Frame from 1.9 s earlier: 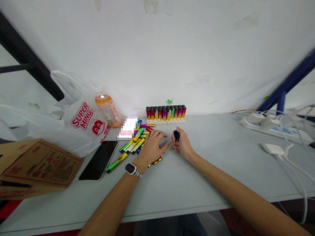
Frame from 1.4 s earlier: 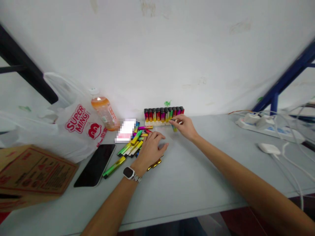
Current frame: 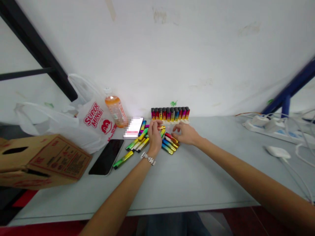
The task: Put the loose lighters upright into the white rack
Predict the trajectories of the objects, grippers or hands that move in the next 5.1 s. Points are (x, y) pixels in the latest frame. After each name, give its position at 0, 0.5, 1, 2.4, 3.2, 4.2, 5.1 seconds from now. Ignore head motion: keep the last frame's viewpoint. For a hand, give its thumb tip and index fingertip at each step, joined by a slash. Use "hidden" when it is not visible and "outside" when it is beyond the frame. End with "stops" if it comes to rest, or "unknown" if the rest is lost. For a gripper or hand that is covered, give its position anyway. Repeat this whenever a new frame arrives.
red and gold lighter: (172, 138) (177, 129) (184, 133) (183, 132) (181, 114) stops
silver and gold lighter: (171, 142) (171, 142) (171, 142) (171, 142) (171, 142) (171, 142) (185, 126)
left hand: (155, 122)/(161, 123) (158, 127)/(164, 128) (169, 129)/(173, 132) (168, 129)/(172, 132) (175, 148)/(174, 142) (170, 144)/(170, 133) (174, 140)/(173, 136)
right hand: (172, 133)/(173, 130) (173, 129)/(174, 131) (183, 126)/(183, 136) (177, 131)/(179, 135) (182, 114)/(182, 112) (176, 130)/(175, 126) (176, 127)/(179, 135)

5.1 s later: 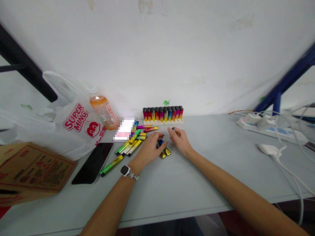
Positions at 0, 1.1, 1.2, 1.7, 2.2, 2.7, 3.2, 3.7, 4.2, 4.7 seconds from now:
silver and gold lighter: (173, 130) (175, 134) (175, 134) (175, 134) (177, 130) (179, 114) stops
blue and yellow lighter: (165, 148) (165, 148) (165, 148) (165, 148) (165, 148) (165, 148) (165, 148) (168, 136) (162, 133) (150, 132)
left hand: (166, 142)/(165, 138) (169, 144)/(167, 141) (169, 144)/(167, 141) (175, 156)/(169, 140) (175, 153)/(172, 139) (176, 152)/(173, 138) (176, 150)/(173, 136) (177, 150)/(172, 127) (165, 134)/(165, 128) (154, 127)/(159, 131)
right hand: (168, 129)/(171, 138) (170, 133)/(173, 141) (170, 135)/(173, 141) (169, 133)/(173, 141) (174, 130)/(174, 128) (180, 113)/(179, 112) (181, 113)/(178, 110) (164, 136)/(169, 140) (160, 138)/(161, 139) (164, 139)/(163, 143)

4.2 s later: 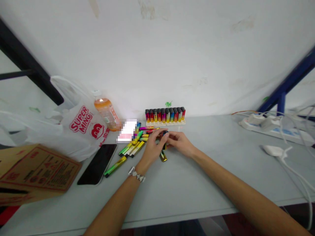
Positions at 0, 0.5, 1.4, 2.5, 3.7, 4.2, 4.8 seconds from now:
blue and yellow lighter: (164, 134) (151, 134) (159, 140) (173, 137) (186, 116) stops
blue and yellow lighter: (163, 155) (163, 155) (163, 155) (163, 155) (163, 155) (163, 155) (171, 128)
left hand: (167, 135)/(167, 129) (156, 129)/(162, 132) (158, 129)/(164, 146) unknown
right hand: (163, 139)/(164, 141) (167, 140)/(166, 144) (164, 141)/(167, 149) (175, 133)/(176, 131) (187, 113)/(185, 114) (186, 123)/(185, 112) (168, 130)/(169, 130)

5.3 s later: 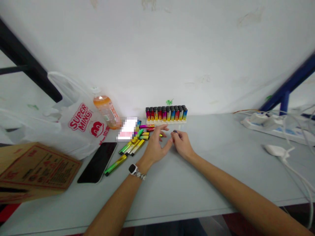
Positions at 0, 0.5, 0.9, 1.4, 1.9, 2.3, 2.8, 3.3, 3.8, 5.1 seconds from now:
blue and yellow lighter: (175, 132) (176, 132) (176, 133) (175, 133) (168, 126) (157, 116) stops
left hand: (171, 140)/(168, 127) (172, 141)/(172, 132) (174, 143)/(174, 137) (173, 143)/(172, 137) (168, 145)/(163, 132) (160, 142)/(163, 136) (158, 142)/(159, 138) (161, 143)/(161, 139) (166, 139)/(165, 136) (158, 129)/(163, 147)
right hand: (172, 133)/(174, 140) (171, 132)/(174, 141) (171, 133)/(173, 141) (169, 133)/(171, 140) (165, 126)/(164, 123) (158, 115)/(155, 114) (159, 114)/(158, 112) (166, 143)/(161, 138) (169, 141)/(167, 139) (168, 143)/(166, 146)

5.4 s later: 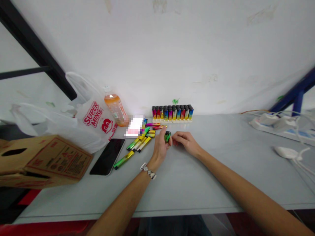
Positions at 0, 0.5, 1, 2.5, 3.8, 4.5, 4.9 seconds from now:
green and gold lighter: (167, 136) (168, 137) (165, 135) (161, 116) stops
red and gold lighter: (159, 128) (159, 128) (159, 128) (159, 128) (162, 130) (165, 136) (165, 136)
left hand: (165, 125)/(170, 144) (167, 129)/(169, 143) (158, 124)/(168, 134) (159, 138)/(161, 133) (166, 127)/(166, 133) (171, 132)/(169, 142) (173, 132)/(170, 143)
right hand: (173, 139)/(174, 144) (173, 140)/(172, 142) (164, 128)/(166, 128) (159, 114)/(157, 110) (175, 136)/(171, 140) (175, 137)/(174, 143) (174, 136)/(174, 143)

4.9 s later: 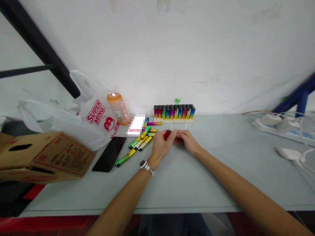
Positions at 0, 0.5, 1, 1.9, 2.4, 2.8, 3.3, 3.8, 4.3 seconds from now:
red and gold lighter: (167, 134) (166, 135) (172, 130) (158, 115) stops
purple and gold lighter: hidden hidden hidden hidden (161, 133) (165, 133) (170, 130) (160, 125) (163, 133)
green and gold lighter: (146, 132) (146, 132) (146, 132) (152, 131) (156, 130) (158, 133) (159, 135) hidden hidden
left hand: (175, 130)/(171, 142) (171, 132)/(169, 141) (169, 129)/(173, 137) (155, 133)/(155, 128) (154, 133)/(158, 125) (152, 130)/(154, 126) (163, 132)/(161, 126) (165, 123)/(167, 126) (161, 125)/(166, 138)
right hand: (176, 135)/(176, 142) (177, 140)/(175, 142) (168, 129)/(173, 134) (156, 111)/(157, 112) (158, 121)/(155, 118) (163, 135)/(165, 133) (171, 137)/(175, 137) (170, 135)/(172, 139) (170, 136)/(173, 143)

